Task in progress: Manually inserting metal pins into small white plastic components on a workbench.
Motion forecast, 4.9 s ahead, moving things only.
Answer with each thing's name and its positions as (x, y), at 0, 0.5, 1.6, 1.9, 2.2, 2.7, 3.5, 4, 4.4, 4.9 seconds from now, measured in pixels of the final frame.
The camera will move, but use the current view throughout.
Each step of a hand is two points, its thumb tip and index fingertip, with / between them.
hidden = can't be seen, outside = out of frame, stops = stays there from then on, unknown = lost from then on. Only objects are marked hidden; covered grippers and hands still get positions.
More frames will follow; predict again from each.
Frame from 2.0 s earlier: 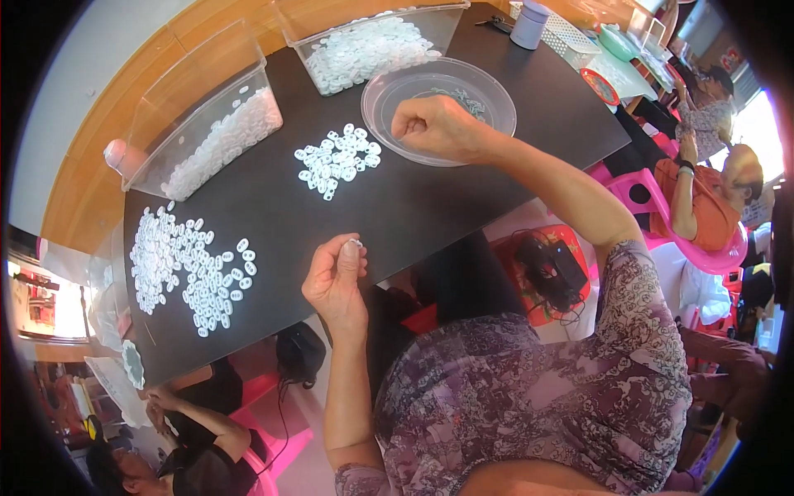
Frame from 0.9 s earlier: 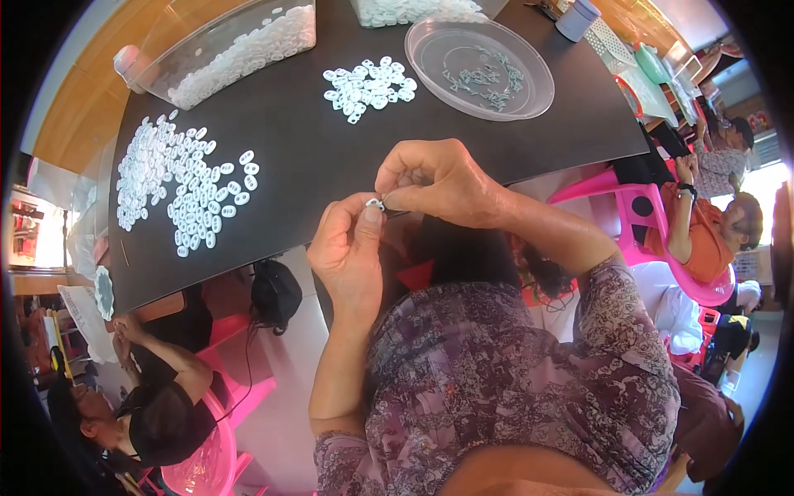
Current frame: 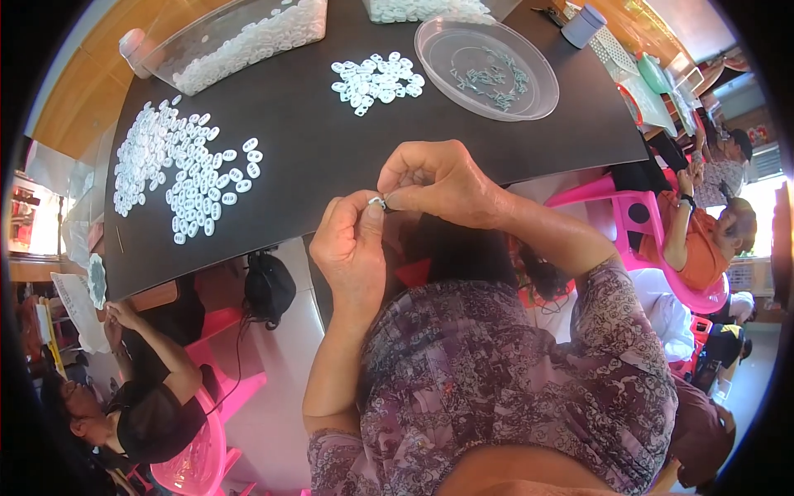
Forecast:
white oval plastic piece: (376, 201) (366, 199) (361, 196) (359, 189) (349, 172) (335, 159) (335, 159) (335, 158) (339, 168) (347, 187)
small metal pin: (385, 205) (372, 201) hidden hidden hidden (343, 155) (344, 155) (343, 152) (346, 161) (353, 181)
white oval plastic piece: hidden hidden hidden hidden hidden hidden hidden (320, 62) (357, 138) (357, 168)
left hand: (375, 205)/(377, 201) (365, 200)/(368, 196) (364, 195)/(365, 188) (363, 189)/(366, 185) (352, 172)/(356, 168) (333, 161)/(336, 153) (333, 161)/(335, 152) (335, 160)/(337, 151) (338, 170)/(336, 155) (344, 188)/(346, 179)
right hand: (392, 201)/(388, 188) (382, 197)/(380, 190) (376, 195)/(376, 192) (375, 185)/(375, 186) (370, 162)/(372, 163) (341, 67)/(349, 65) (331, 52)/(337, 49) (328, 63)/(325, 60) (363, 135)/(354, 132) (367, 166)/(359, 164)

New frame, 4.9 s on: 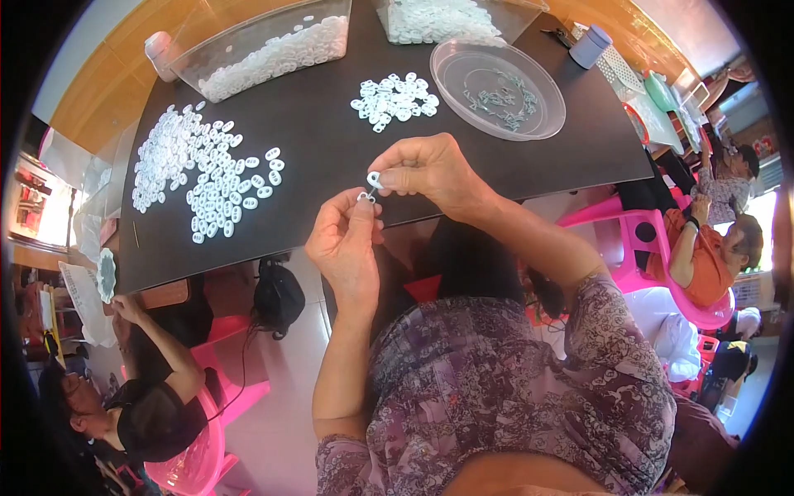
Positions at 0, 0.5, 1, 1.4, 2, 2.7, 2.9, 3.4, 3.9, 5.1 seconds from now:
white oval plastic piece: (365, 197) (367, 199) (374, 200) (376, 200) (377, 206) (377, 216) (375, 220) (375, 225) (372, 225) (397, 178)
white oval plastic piece: (375, 180) (372, 189) (379, 193) (380, 197) (378, 200) (379, 209) (376, 213) (375, 218) (371, 217) (398, 174)
left hand: (362, 198)/(364, 190) (365, 199)/(367, 193) (372, 200)/(375, 192) (373, 201)/(374, 189) (369, 201)/(368, 193) (373, 218)/(369, 198) (368, 222)/(365, 203) (365, 227)/(363, 210) (355, 225)/(360, 212) (357, 177)/(358, 164)
right hand: (384, 179)/(377, 176) (381, 189)/(376, 183) (390, 193)/(383, 184) (391, 200)/(383, 189) (389, 215)/(381, 193) (388, 225)/(384, 204) (385, 230)/(381, 206) (382, 236)/(381, 209) (377, 232)/(374, 208) (404, 180)/(402, 165)

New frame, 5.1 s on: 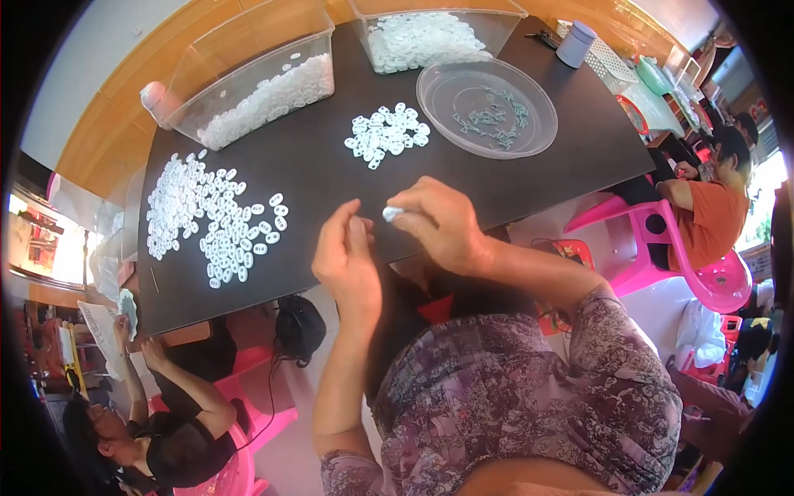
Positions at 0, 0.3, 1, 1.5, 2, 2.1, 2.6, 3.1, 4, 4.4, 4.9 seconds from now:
white oval plastic piece: (391, 216) (422, 151) hidden hidden hidden hidden hidden hidden hidden hidden hidden
white oval plastic piece: (392, 212) (422, 147) hidden hidden hidden hidden hidden hidden hidden hidden hidden
white oval plastic piece: hidden hidden (345, 163) (368, 167) (384, 176) (400, 182) (407, 217) (407, 226) (405, 217) (396, 212) (384, 235)
left hand: (354, 218)/(354, 204) (336, 154)/(343, 141) (351, 167)/(354, 149) (369, 175)/(369, 160) (378, 175)/(375, 175) (388, 184)/(383, 183) (399, 208)/(403, 216) (406, 223)/(406, 219) (402, 213)/(402, 215) (394, 210)/(394, 210) (382, 233)/(386, 229)
right hand: (399, 216)/(395, 203) (430, 158)/(422, 141) outside (429, 5)/outside (451, 94)/(445, 87) (450, 134)/(445, 128) (419, 213)/(414, 213) (452, 170)/(450, 165) (450, 103)/(450, 100) (448, 104)/(449, 98) (401, 236)/(399, 229)

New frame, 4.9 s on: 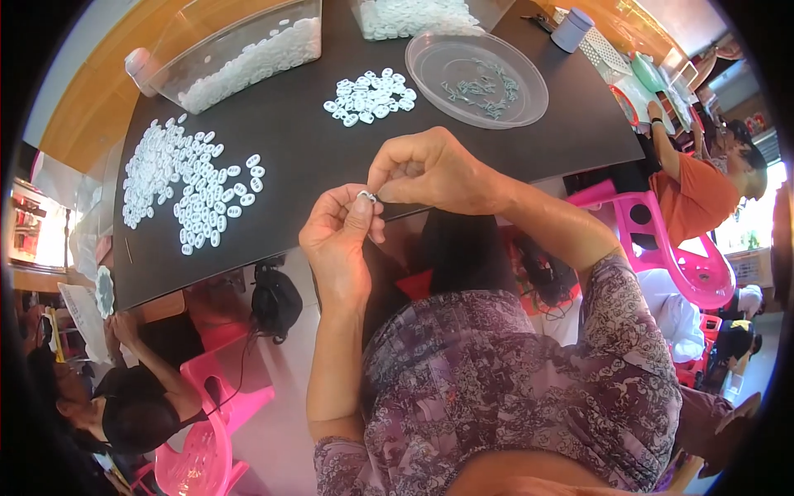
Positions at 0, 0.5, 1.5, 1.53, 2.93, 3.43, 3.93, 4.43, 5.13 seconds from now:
white oval plastic piece: (366, 196) (371, 207) (345, 200) (344, 197) (324, 195) (334, 207) (327, 208) (338, 209) (341, 214)
small metal pin: (376, 198) (377, 208) hidden hidden (329, 188) (338, 200) (331, 200) (342, 203) (344, 206)
white oval plastic piece: hidden hidden hidden hidden (344, 170) (339, 188) (344, 191) stops
left hand: (363, 194)/(368, 191) (372, 206)/(375, 205) (347, 200)/(350, 196) (343, 197)/(347, 194) (323, 194)/(322, 181) (332, 208)/(332, 195) (324, 209)/(325, 197) (337, 209)/(338, 196) (340, 217)/(339, 203)
right hand: (384, 196)/(382, 190) (380, 205)/(381, 194) (357, 201)/(366, 199) (357, 193)/(364, 189) (346, 162)/(340, 163) (344, 180)/(337, 181) (347, 180)/(338, 186) (347, 184)/(338, 190) (356, 190)/(347, 188)

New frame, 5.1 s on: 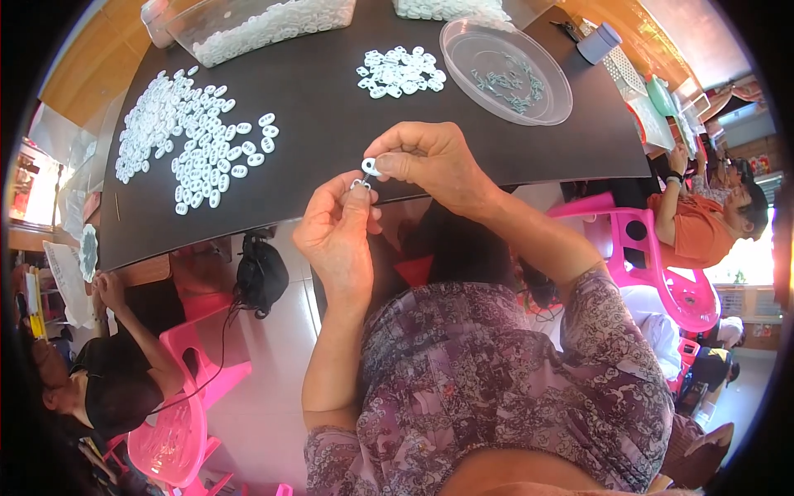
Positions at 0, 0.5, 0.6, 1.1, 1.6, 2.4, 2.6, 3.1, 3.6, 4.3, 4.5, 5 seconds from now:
white oval plastic piece: (361, 185) (362, 186) (363, 184) (367, 186) (369, 184) (373, 183) (376, 188) (376, 196) (369, 202) (367, 205) (366, 206) (362, 210)
white oval plastic piece: (371, 166) (368, 169) (369, 172) (368, 177) (370, 176) (372, 174) (375, 179) (375, 188) (367, 191) (365, 196) (365, 197) (360, 200)
left hand: (360, 188)/(361, 173) (363, 187)/(363, 176) (363, 186)/(365, 175) (369, 187)/(359, 166) (370, 185)/(362, 165) (363, 179)/(361, 168) (367, 185)/(365, 169) (364, 195)/(361, 178) (352, 199)/(354, 183) (353, 205)/(352, 185) (351, 206)/(350, 186) (349, 214)/(349, 195)
right hand: (381, 162)/(370, 159) (381, 167)/(375, 163) (381, 169)/(377, 166) (383, 175)/(374, 172) (386, 176)/(375, 174) (382, 192)/(379, 173) (386, 193)/(380, 175) (384, 202)/(377, 176) (375, 213)/(372, 181) (373, 214)/(376, 182) (371, 216)/(375, 189) (369, 213)/(369, 188)

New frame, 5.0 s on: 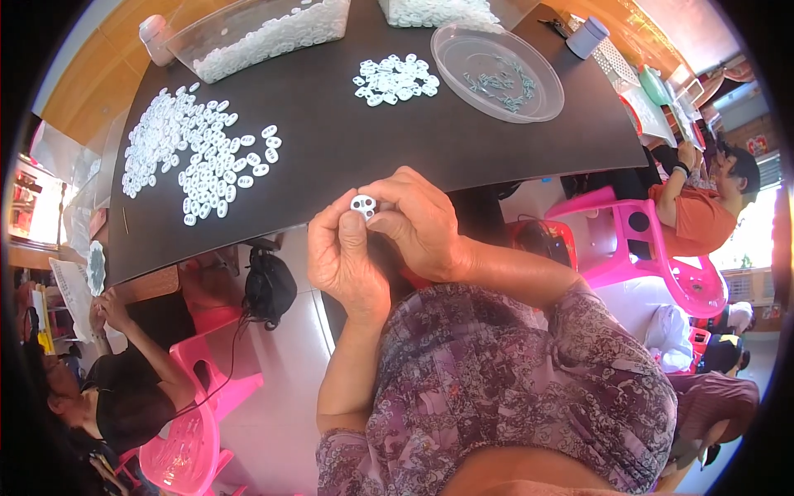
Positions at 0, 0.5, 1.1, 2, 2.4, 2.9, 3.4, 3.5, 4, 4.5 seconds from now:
white oval plastic piece: (365, 212) (361, 211) (359, 219) (352, 215) (390, 159) outside hidden hidden hidden hidden
white oval plastic piece: (362, 203) (360, 204) (357, 210) (350, 208) (392, 155) outside hidden hidden hidden hidden
left hand: (352, 217)/(351, 198) (348, 217)/(351, 203) (344, 225)/(347, 208) (332, 222)/(340, 206) (369, 226)/(359, 204) (348, 375)/(356, 366) (366, 383)/(369, 372) (368, 383)/(370, 372) (372, 388)/(376, 374) (378, 394)/(370, 381)
right hand: (372, 215)/(370, 191) (371, 212)/(367, 195) (364, 219)/(364, 196) (357, 217)/(358, 199) (400, 157)/(404, 145) outside (415, 50)/(416, 47) (402, 81)/(403, 78) (377, 107)/(377, 100) (381, 117)/(382, 111)

